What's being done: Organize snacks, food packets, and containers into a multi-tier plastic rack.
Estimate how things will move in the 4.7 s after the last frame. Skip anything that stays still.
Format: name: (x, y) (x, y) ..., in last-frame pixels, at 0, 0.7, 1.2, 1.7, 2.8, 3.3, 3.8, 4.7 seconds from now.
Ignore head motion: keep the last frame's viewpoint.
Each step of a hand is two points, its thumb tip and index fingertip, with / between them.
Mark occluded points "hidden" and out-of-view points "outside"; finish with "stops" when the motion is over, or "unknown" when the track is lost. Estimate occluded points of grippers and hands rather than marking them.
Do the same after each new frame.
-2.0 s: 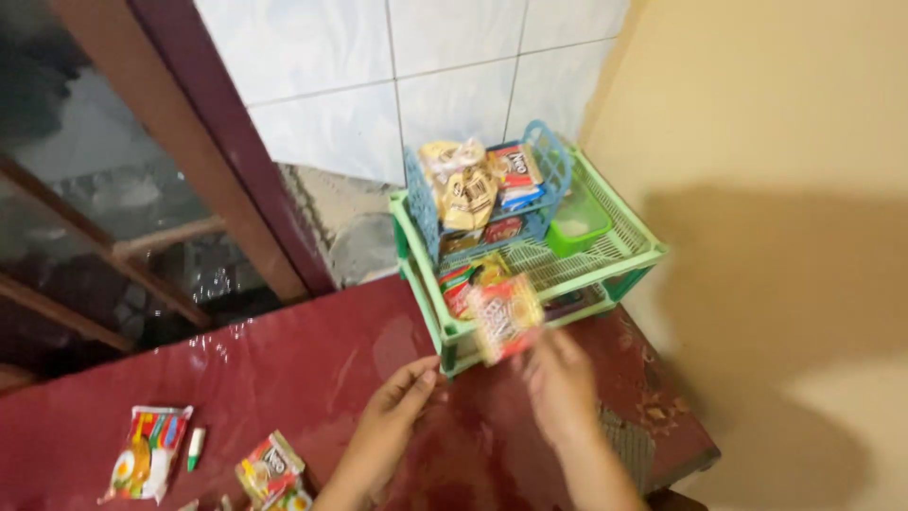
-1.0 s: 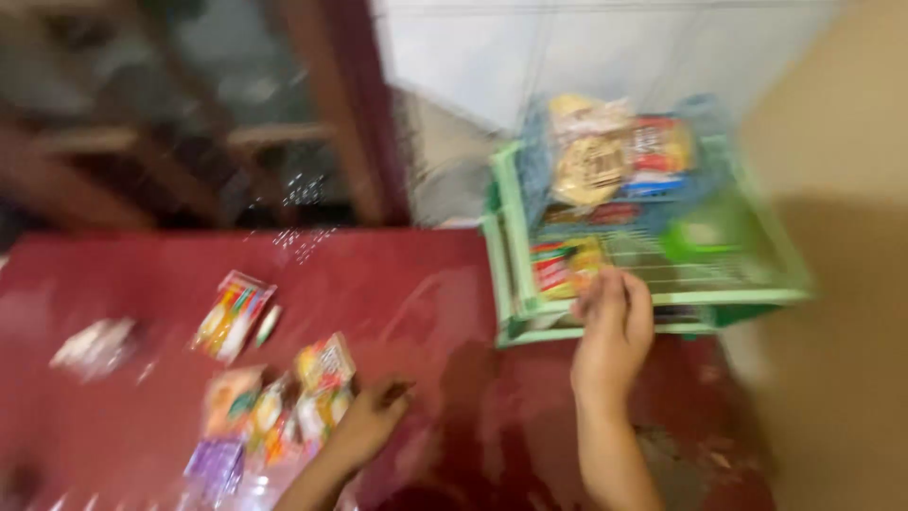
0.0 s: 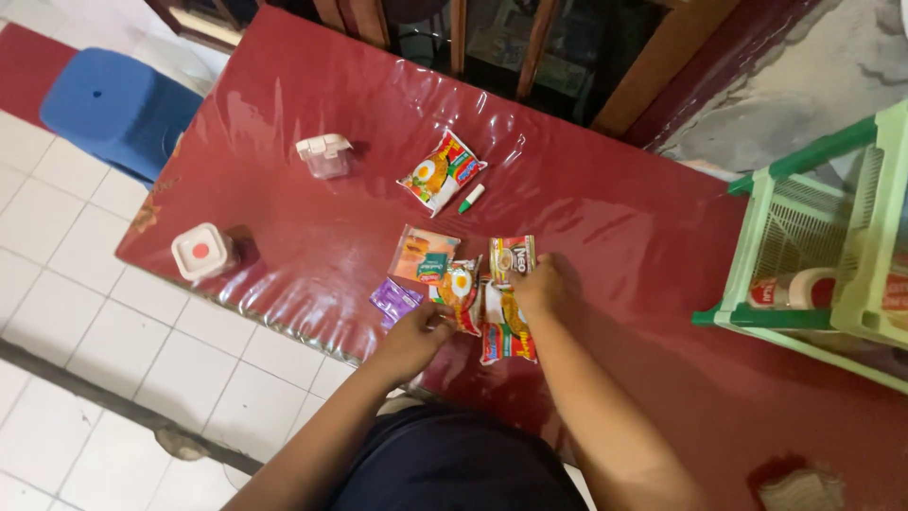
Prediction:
red and yellow Neo coffee sachet: (512, 257) (645, 328) outside outside hidden hidden hidden outside
red and yellow Neo coffee sachet: hidden hidden hidden hidden (494, 295) (478, 266) (550, 302) (830, 367)
Indomie instant noodle packet: (455, 291) (455, 291) hidden hidden (463, 287) (445, 310) stops
Indomie instant noodle packet: (506, 325) hidden hidden hidden (524, 312) (604, 286) stops
left hand: (451, 326)/(452, 314) (600, 313)/(602, 309) (811, 330)/(805, 321) (747, 335)/(748, 317) (458, 348)/(460, 297) (413, 357)/(437, 314) (418, 332)/(429, 307) (794, 359)/(789, 352)
right hand: (510, 272)/(535, 263) (644, 342)/(639, 324) outside outside (518, 356)/(518, 317) (488, 304)/(497, 266) (553, 310)/(546, 301) (814, 388)/(790, 374)

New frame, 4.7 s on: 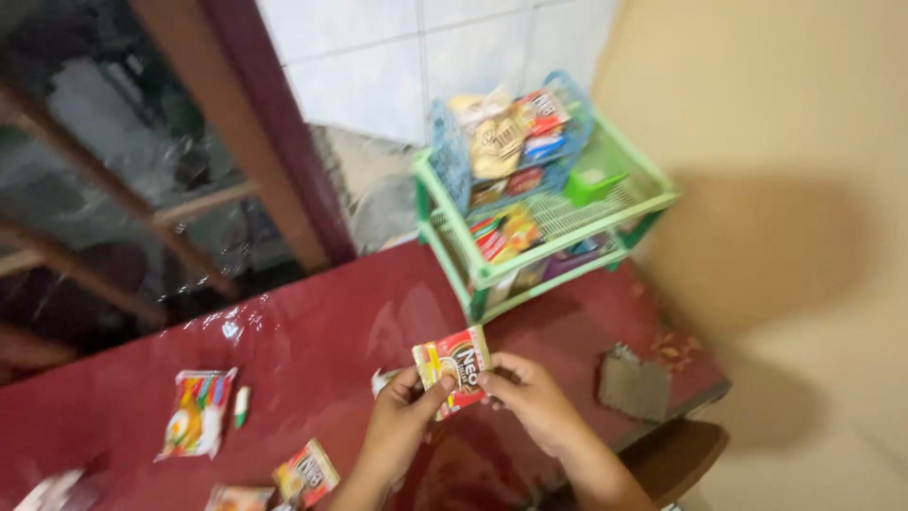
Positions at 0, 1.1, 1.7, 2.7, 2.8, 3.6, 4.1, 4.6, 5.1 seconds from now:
red and yellow Neo coffee sachet: (455, 369) (540, 117) (531, 118) hidden hidden hidden hidden (516, 111) (516, 111)
red and yellow Neo coffee sachet: (306, 473) (306, 473) (306, 473) (306, 473) (306, 473) (318, 466) outside (354, 440) (548, 230)
left hand: (444, 379)/(450, 372) (417, 353)/(429, 350) (444, 340)/(455, 337) outside outside outside outside (330, 442)/(338, 433) (384, 383)/(393, 374)
right hand: (478, 381)/(469, 382) (556, 134)/(551, 145) (522, 135)/(522, 109) (414, 462)/(418, 471) (383, 479)/(381, 488) (320, 469)/(326, 450) outside (366, 465)/(362, 462) (553, 251)/(542, 253)

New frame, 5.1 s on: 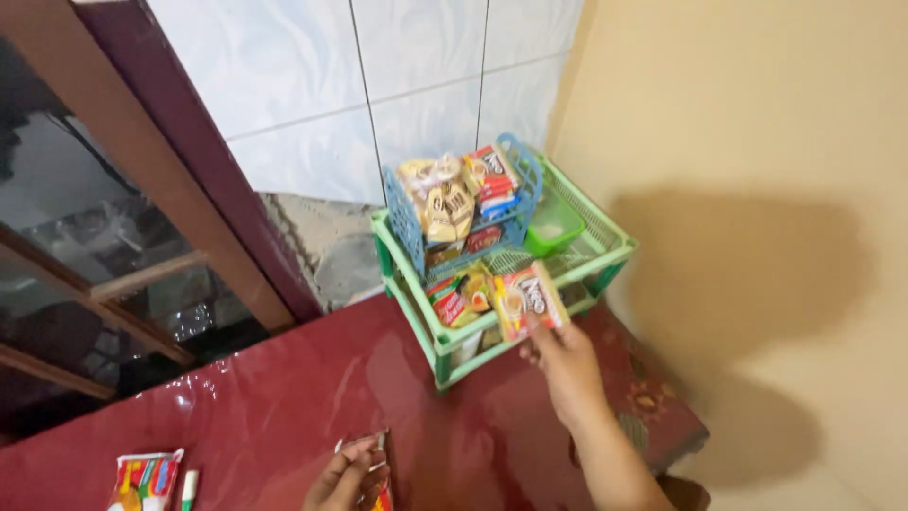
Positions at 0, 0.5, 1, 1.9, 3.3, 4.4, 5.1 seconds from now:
red and yellow Neo coffee sachet: (528, 299) (512, 171) (498, 170) stops
orange and teal sachet: outside outside outside outside outside outside (478, 362)
left hand: (362, 457)/(373, 445) (393, 423)/(395, 418) (384, 466)/(386, 454) outside outside outside (382, 432)/(386, 416)
right hand: (534, 321)/(523, 321) (510, 174)/(504, 192) (520, 327)/(503, 355) outside outside outside (507, 370)/(502, 357)

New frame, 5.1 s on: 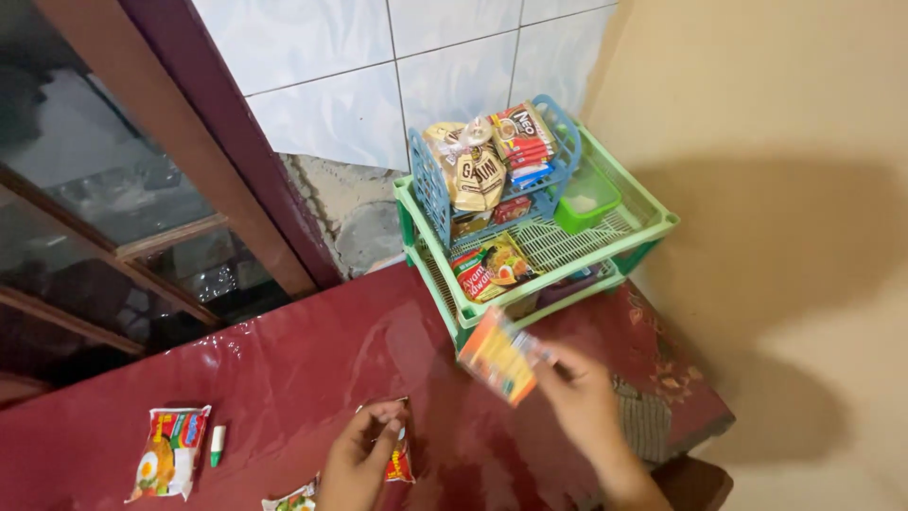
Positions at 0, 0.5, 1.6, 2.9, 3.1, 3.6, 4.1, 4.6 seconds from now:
orange and teal sachet: (502, 355) (535, 254) (548, 316) (479, 253) (480, 255) (483, 232) stops
Indomie instant noodle packet: (292, 500) (292, 500) (292, 500) (292, 500) (292, 500) (292, 500) (292, 500) outside
left hand: (396, 424)/(399, 408) (463, 392)/(466, 373) (507, 340)/(506, 333) (434, 352)/(437, 341) (433, 356)/(437, 346) (375, 458)/(377, 447) outside outside
right hand: (533, 363)/(526, 349) (574, 264)/(570, 253) (574, 231)/(528, 234) (492, 254)/(495, 244) (495, 257)/(501, 248) (516, 347)/(508, 341) outside outside

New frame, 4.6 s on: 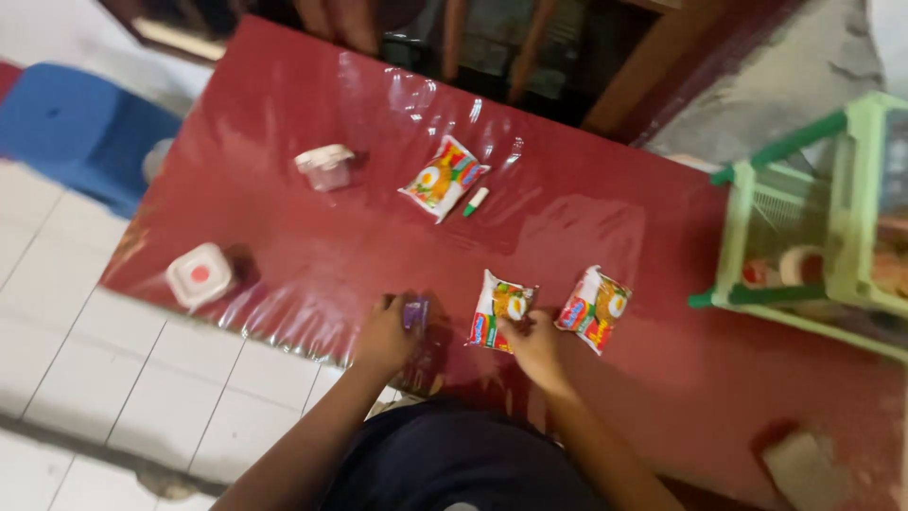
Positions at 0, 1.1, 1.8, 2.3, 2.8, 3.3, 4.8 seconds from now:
Indomie instant noodle packet: (501, 311) (875, 349) outside outside outside stops
Indomie instant noodle packet: (594, 308) (594, 308) (594, 308) (594, 308) (594, 308) (600, 312) outside
small purple sachet: (414, 314) hidden hidden hidden (437, 307) stops
left hand: (415, 320)/(406, 292) (843, 390)/(843, 352) (899, 340)/(900, 327) (852, 330)/(847, 316) (562, 336)/(556, 323) (488, 337)/(486, 324) (862, 322)/(844, 297)
right hand: (502, 320)/(521, 319) outside outside outside (710, 343)/(702, 335) (608, 312)/(613, 318) outside

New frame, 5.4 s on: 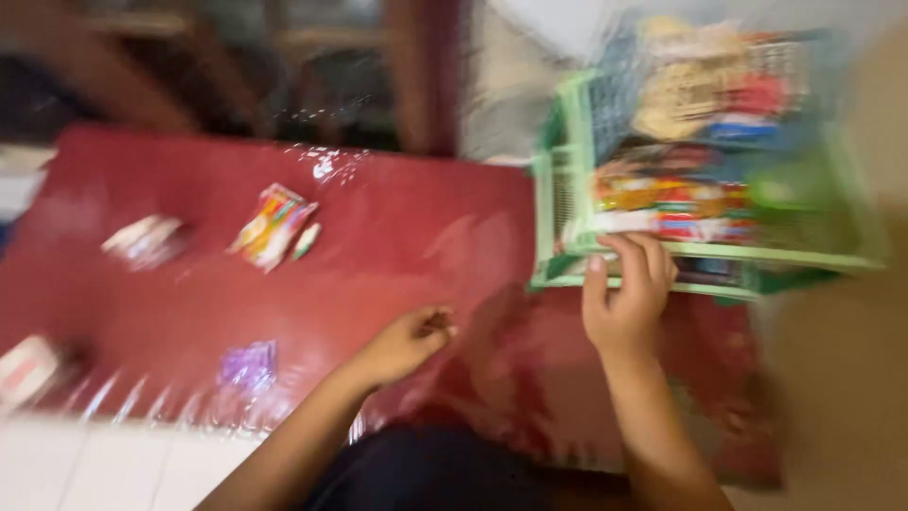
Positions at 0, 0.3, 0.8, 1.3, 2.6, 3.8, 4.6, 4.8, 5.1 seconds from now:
Indomie instant noodle packet: (272, 226) (272, 226) (272, 226) (251, 226) (343, 330) (399, 338) (393, 347) (400, 353) (388, 352)
small purple sachet: (248, 366) (248, 366) (247, 379) (254, 369) (254, 369) (254, 369) (257, 375) (262, 377) (230, 376)
grey woven cloth: (668, 421) (668, 421) (668, 421) (668, 421) (668, 421) (487, 361) (97, 389) stops
left hand: (449, 333)/(454, 316) (341, 377)/(347, 363) (230, 370)/(225, 355) (235, 252)/(205, 222) (335, 340)/(328, 314) (336, 350)/(327, 334) (227, 367)/(234, 350) (252, 365)/(258, 345) (295, 362)/(300, 347)
right hand: (587, 259)/(597, 237) (390, 350)/(386, 338) (300, 360)/(301, 353) (252, 311)/(260, 304) (397, 372)/(398, 365) (500, 390)/(500, 375) (407, 354)/(447, 338) (398, 351)/(423, 346) (401, 344)/(407, 342)

